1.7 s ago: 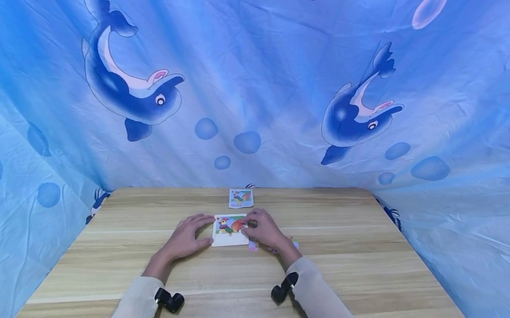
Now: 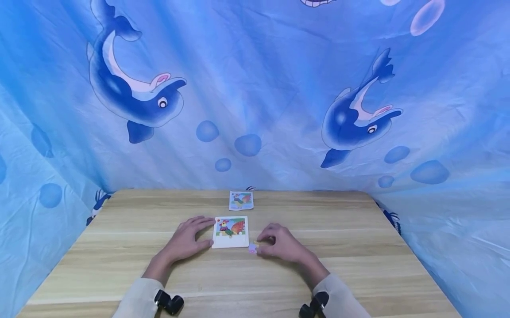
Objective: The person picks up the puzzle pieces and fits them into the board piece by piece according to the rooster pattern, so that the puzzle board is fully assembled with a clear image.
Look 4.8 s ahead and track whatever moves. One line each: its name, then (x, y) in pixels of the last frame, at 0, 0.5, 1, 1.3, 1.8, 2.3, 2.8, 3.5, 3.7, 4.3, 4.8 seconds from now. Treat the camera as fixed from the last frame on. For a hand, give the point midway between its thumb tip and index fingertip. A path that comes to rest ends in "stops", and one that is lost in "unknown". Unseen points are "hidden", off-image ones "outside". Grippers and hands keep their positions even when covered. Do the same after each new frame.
pink and purple puzzle piece: (253, 248) (253, 247) (254, 244) (248, 241) (233, 239) (224, 239) stops
right hand: (253, 249) (252, 251) (254, 248) (246, 244) (231, 242) (221, 242) (218, 242) (217, 241) (216, 241) (215, 241) (245, 235)

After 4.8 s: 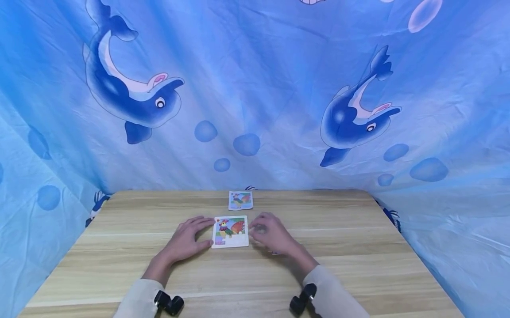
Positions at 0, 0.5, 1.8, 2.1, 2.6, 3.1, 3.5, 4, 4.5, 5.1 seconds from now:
yellow and purple puzzle piece: (277, 249) (277, 249) (276, 248) (275, 246) (262, 238) (242, 236) (234, 237) (230, 239) stops
right hand: (245, 234) (273, 248) (274, 252) (273, 250) (257, 240) (241, 237) (230, 238) (227, 242) stops

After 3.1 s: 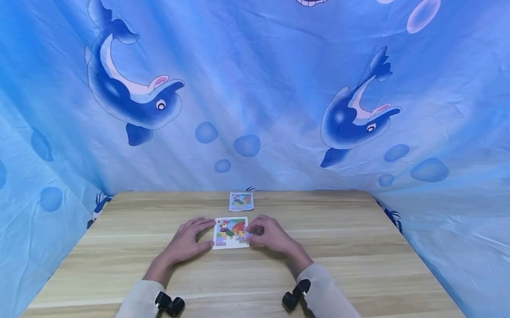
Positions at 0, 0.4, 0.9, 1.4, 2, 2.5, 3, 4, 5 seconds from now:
yellow and purple puzzle piece: (243, 237) (234, 238) (231, 240) stops
right hand: (242, 238) (230, 239) (227, 243) (226, 242) (225, 243) (255, 237) (290, 246) (291, 250) unknown

